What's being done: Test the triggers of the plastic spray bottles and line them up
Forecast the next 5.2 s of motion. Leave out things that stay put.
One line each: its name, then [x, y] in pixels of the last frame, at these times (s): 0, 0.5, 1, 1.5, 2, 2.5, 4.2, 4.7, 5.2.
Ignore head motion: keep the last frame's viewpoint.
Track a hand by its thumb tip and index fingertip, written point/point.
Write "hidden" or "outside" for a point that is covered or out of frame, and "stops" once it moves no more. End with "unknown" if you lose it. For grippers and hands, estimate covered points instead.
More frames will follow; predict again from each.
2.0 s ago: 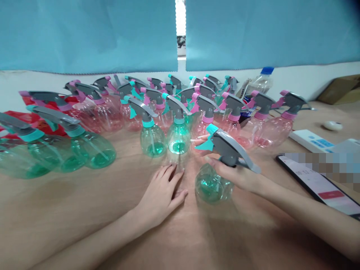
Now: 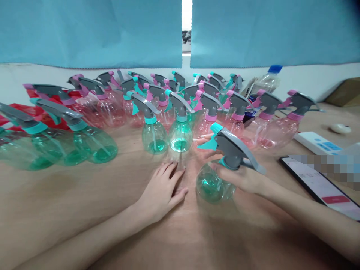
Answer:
green spray bottle: [219, 171] [219, 171] [219, 170] [220, 171] [221, 175] [222, 179] stops
right hand: [212, 165]/[199, 143] [211, 165]/[198, 143] [212, 164]/[202, 145] [213, 163]/[206, 165] unknown

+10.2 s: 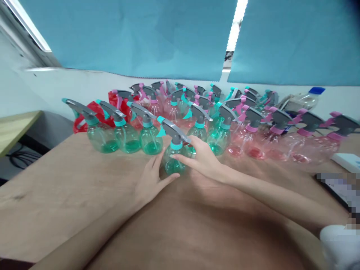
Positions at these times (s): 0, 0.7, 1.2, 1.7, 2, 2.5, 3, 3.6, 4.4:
green spray bottle: [175, 154] [174, 136] [174, 135] stops
green spray bottle: [198, 130] [198, 130] [198, 130] [198, 130] [198, 130] [198, 131] [197, 134] [201, 147] [264, 176]
left hand: [177, 173]/[168, 149] [164, 170]/[164, 162] [164, 170]/[166, 163] [165, 168]/[166, 161] [164, 168]/[166, 161] [165, 169]/[166, 162] [168, 169]/[169, 163] [194, 171]/[188, 154] [270, 205]/[264, 164]
right hand: [175, 157]/[178, 145] [172, 135]/[178, 124] [174, 137]/[181, 127] [190, 142]/[190, 134] [175, 142]/[181, 126] [177, 143]/[180, 125] [196, 134]/[204, 123] [198, 147]/[204, 142] [264, 171]/[259, 148]

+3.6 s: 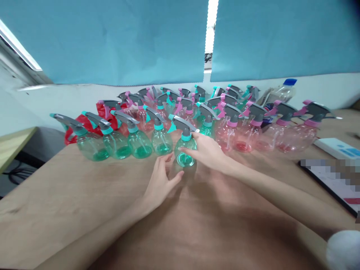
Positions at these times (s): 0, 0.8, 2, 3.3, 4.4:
green spray bottle: [186, 148] [256, 167] hidden [243, 150] [246, 154]
left hand: [180, 171]/[173, 155] [249, 195]/[242, 157] [211, 179]/[211, 163] stops
right hand: [181, 148]/[188, 142] [237, 164]/[232, 143] unknown

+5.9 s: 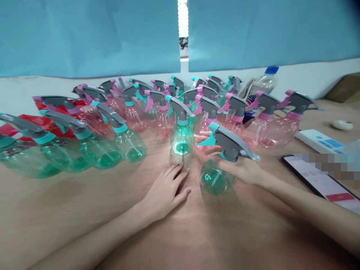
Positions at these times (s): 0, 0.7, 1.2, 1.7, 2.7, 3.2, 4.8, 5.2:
right hand: [216, 159]/[202, 145] [216, 158]/[205, 154] [218, 160]/[207, 152] unknown

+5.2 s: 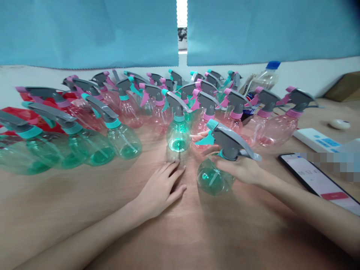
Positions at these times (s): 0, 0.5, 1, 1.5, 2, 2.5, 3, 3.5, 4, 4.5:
green spray bottle: [219, 165] [219, 165] [219, 166] [219, 165] [219, 165] [220, 165] [220, 165] [221, 166] [198, 162] [149, 143]
left hand: [185, 186]/[185, 169] [185, 186]/[185, 169] [185, 186]/[185, 169] [185, 186]/[185, 169] [185, 186]/[186, 169] [185, 186]/[185, 169] [185, 186]/[186, 169] [185, 185]/[185, 169] [172, 199]/[175, 181] [144, 207]/[151, 189]
right hand: [214, 160]/[200, 143] [214, 160]/[199, 139] [214, 159]/[202, 147] [214, 159]/[204, 149] [213, 159]/[205, 151] [215, 157]/[206, 147] [211, 157]/[199, 137] [208, 164]/[213, 145] [193, 172]/[205, 156] [141, 148]/[156, 130]

